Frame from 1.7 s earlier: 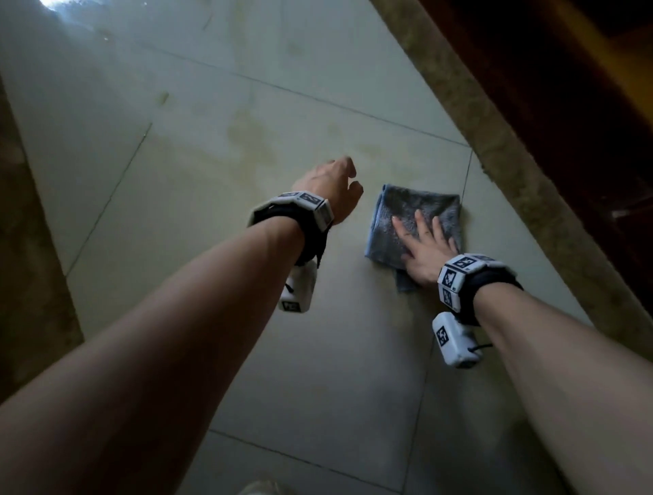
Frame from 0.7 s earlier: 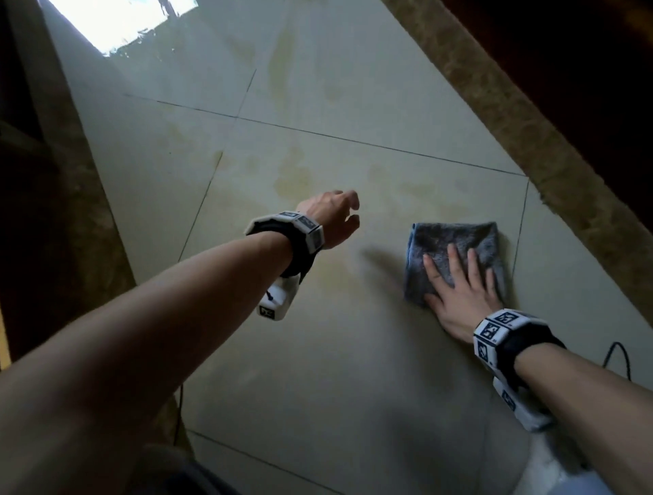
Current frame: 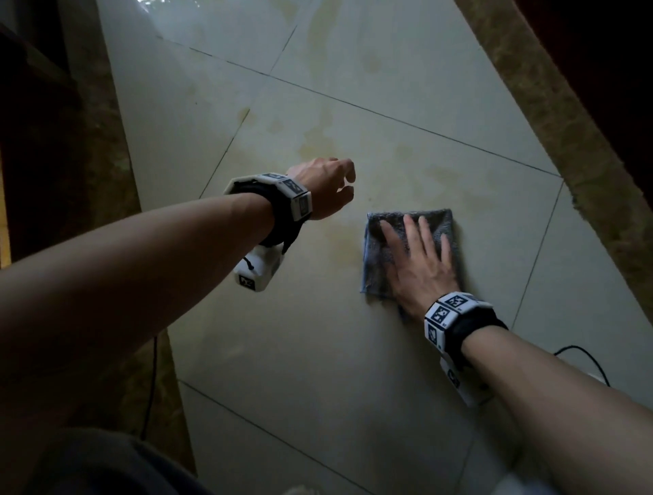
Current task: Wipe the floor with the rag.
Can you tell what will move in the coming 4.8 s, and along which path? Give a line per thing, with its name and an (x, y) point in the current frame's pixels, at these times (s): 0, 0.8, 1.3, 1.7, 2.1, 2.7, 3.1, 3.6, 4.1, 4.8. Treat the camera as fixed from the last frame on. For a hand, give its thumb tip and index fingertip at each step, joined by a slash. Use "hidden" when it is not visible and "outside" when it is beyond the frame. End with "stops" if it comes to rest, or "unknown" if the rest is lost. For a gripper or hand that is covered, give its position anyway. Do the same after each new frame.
gray rag with blue trim: (409, 254) (411, 258) (420, 266) (496, 243) (460, 275) (506, 221) (456, 296) (474, 260) (519, 204) (508, 201)
left hand: (353, 178)/(354, 171) (344, 172)/(345, 169) (378, 197)/(373, 189) (407, 195)/(404, 186) (401, 190)/(397, 182) (386, 195)/(382, 189) (407, 188)/(404, 182) (381, 192)/(381, 189) (392, 194)/(392, 188) (384, 198)/(380, 189)
right hand: (387, 262)/(387, 223) (393, 305)/(382, 244) (405, 296)/(392, 254) (479, 267)/(473, 225) (443, 312)/(425, 266) (469, 244)/(478, 204) (461, 312)/(432, 283) (456, 276)/(442, 242) (507, 218)/(502, 185) (491, 215)/(488, 183)

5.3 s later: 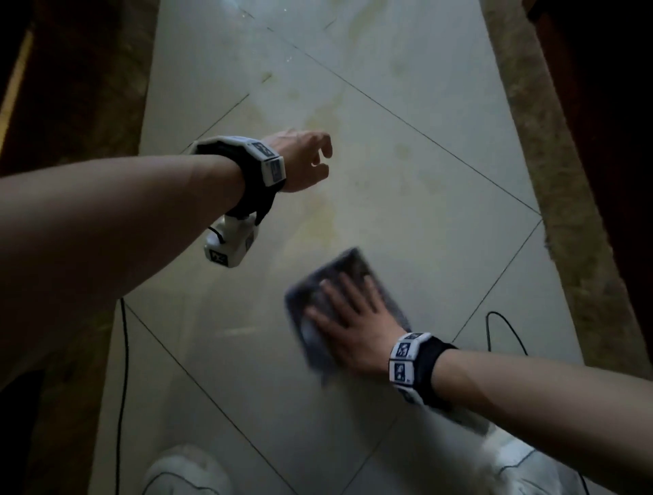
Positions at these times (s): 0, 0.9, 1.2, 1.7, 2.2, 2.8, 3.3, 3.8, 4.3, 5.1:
gray rag with blue trim: (342, 310) (294, 325) (370, 239) (269, 308) (272, 282) (272, 282) (201, 245) (197, 239) (184, 231) (162, 229)
left hand: (328, 163)/(330, 151) (286, 173)/(289, 163) (265, 157)/(268, 149) (256, 156)/(259, 145) (240, 230)/(244, 211) (286, 311)/(296, 270) (227, 265)/(216, 224) (221, 259)/(214, 221) (220, 239)/(195, 206) (187, 237)/(168, 206)
right hand: (335, 344)/(318, 315) (318, 356)/(292, 331) (345, 264)/(351, 223) (291, 332)/(267, 309) (271, 313)/(256, 284) (321, 250)/(313, 242) (280, 261)/(270, 249) (277, 249)/(269, 238) (299, 253)/(291, 242) (290, 245)/(284, 234)

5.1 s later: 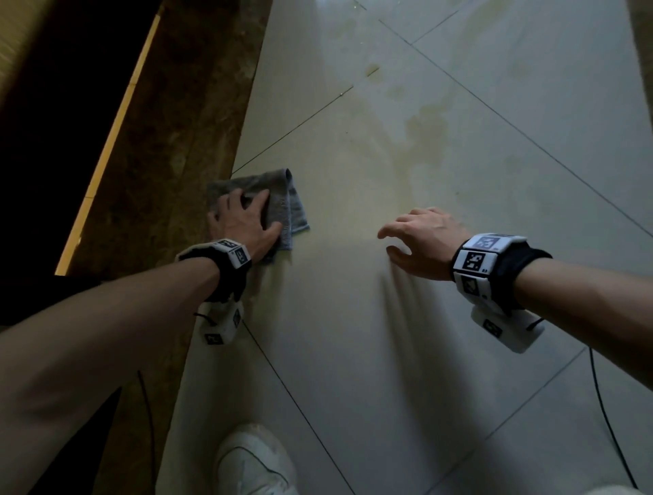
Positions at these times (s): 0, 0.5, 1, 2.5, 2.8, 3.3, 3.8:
gray rag with blue trim: (257, 211) (280, 240) (252, 210) (393, 273) (284, 216) (349, 237) (342, 204)
left hand: (279, 222)/(264, 189) (296, 273)/(304, 233) (272, 225)/(264, 199) (393, 289)/(400, 282) (288, 234)/(295, 212) (360, 243)/(370, 225) (344, 220)/(351, 198)
right hand: (386, 246)/(378, 234) (373, 250)/(364, 240) (381, 250)/(373, 245) (421, 242)/(414, 234) (426, 243)/(415, 234) (429, 218)/(419, 210) (481, 250)/(494, 250)

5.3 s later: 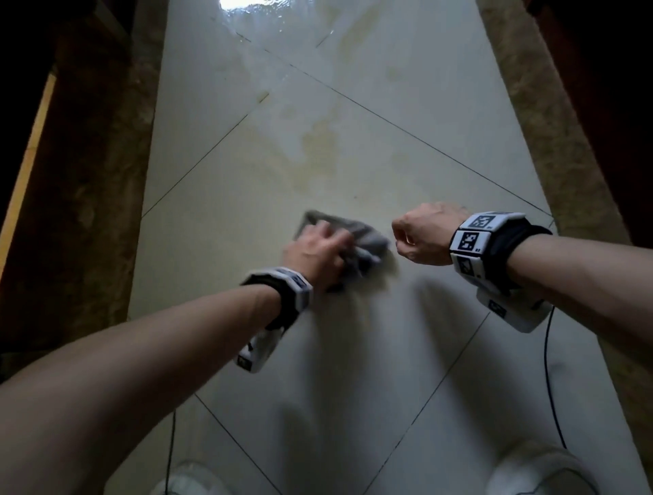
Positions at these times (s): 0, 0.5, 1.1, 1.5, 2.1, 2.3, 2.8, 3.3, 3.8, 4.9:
gray rag with blue trim: (343, 248) (300, 211) (294, 207) (384, 205) (340, 176) (409, 189) (409, 183) (464, 197) (412, 148) (535, 244)
left hand: (339, 259)/(346, 242) (322, 216)/(318, 197) (293, 216)/(299, 194) (406, 211)/(399, 193) (359, 182)/(353, 161) (427, 197)/(419, 181) (405, 197)/(410, 180) (483, 224)/(491, 194) (428, 163)/(419, 144) (532, 252)/(547, 258)
right hand: (399, 240)/(407, 239) (401, 240)/(408, 239) (399, 212)/(389, 205) (436, 179)/(426, 166) (478, 204)/(474, 196) (491, 197)/(486, 191) (498, 190)/(496, 183) (511, 190)/(510, 184) (530, 203)/(528, 202) (575, 155)/(567, 159)

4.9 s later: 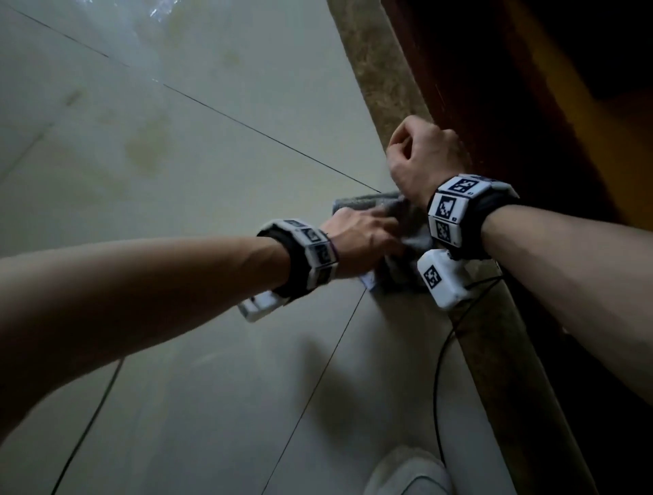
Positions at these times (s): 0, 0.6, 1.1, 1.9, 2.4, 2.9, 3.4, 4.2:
gray rag with blue trim: (386, 239) (339, 190) (117, 182) (1, 220) (165, 306) (45, 279) (35, 295) outside
left hand: (382, 248)/(399, 251) (350, 206)/(361, 200) (117, 193)/(128, 177) (12, 236)/(28, 221) (165, 339)/(169, 336) (46, 298)/(74, 288) (39, 305)/(58, 291) outside
right hand: (398, 143)/(395, 147) (380, 176)/(381, 178) (279, 200)/(283, 201) (165, 228)/(173, 231) (116, 230)/(125, 233) (132, 250)/(143, 253) (106, 264)/(117, 266) (57, 278)/(70, 281)

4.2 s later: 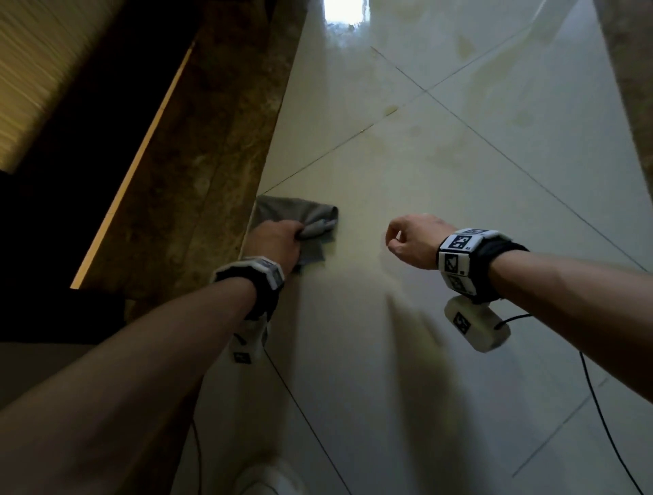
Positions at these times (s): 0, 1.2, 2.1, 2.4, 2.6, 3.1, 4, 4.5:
gray rag with blue trim: (294, 229) (326, 211) (330, 204) (318, 201) (326, 187) (364, 177) (380, 169) (318, 151)
left hand: (299, 238)/(303, 228) (335, 212)/(326, 205) (336, 206)/(332, 191) (324, 195)/(318, 185) (329, 183)/(331, 175) (376, 179)/(373, 168) (396, 178)/(395, 164) (326, 159)/(325, 147)
right hand: (390, 241)/(387, 246) (365, 107)/(365, 118) (379, 156)/(383, 153) (428, 142)/(426, 146) (448, 141)/(446, 145) (410, 140)/(410, 146) (439, 121)/(438, 128) (452, 121)/(449, 128)

